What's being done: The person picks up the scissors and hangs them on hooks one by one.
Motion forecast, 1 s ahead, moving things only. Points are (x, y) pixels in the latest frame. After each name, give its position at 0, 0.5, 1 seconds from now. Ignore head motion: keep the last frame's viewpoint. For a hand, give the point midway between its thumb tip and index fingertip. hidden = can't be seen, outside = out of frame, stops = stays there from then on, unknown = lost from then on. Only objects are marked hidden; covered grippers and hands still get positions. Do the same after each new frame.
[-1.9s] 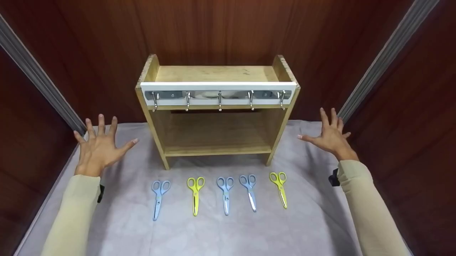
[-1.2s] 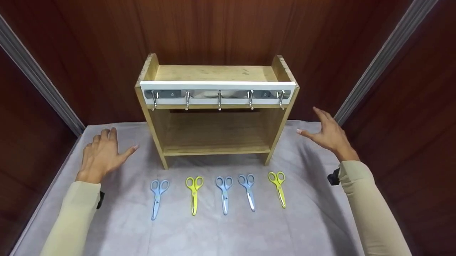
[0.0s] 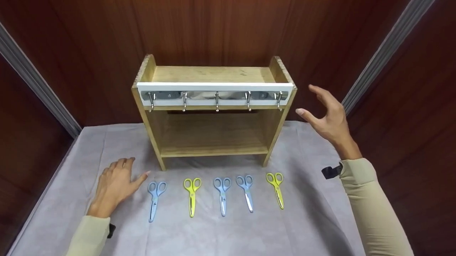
left hand: (144, 162) (155, 172) (162, 181)
right hand: (307, 97) (302, 87) (295, 81)

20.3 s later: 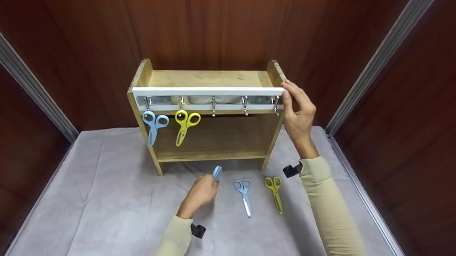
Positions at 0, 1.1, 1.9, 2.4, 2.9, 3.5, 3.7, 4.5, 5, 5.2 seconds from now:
light blue scissors: (215, 179) (219, 163) (218, 140) (216, 130) (216, 130) (215, 130) (214, 130) stops
left hand: (219, 182) (229, 161) (230, 138) (228, 127) (228, 126) (227, 126) (224, 125) (209, 135) (224, 155) (230, 162)

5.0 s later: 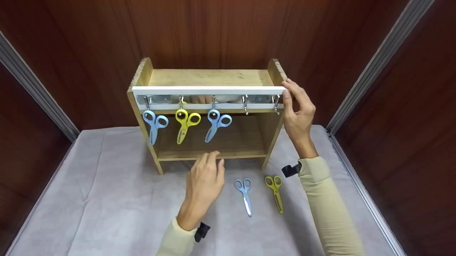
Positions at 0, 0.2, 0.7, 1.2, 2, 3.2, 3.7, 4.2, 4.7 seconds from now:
light blue scissors: (245, 195) (245, 195) (245, 195) (245, 195) (246, 190) (241, 182) (239, 176) (244, 176) (245, 164)
left hand: (225, 155) (230, 161) (238, 172) (241, 182) (245, 183) (242, 185) (241, 182) (252, 174) (254, 162)

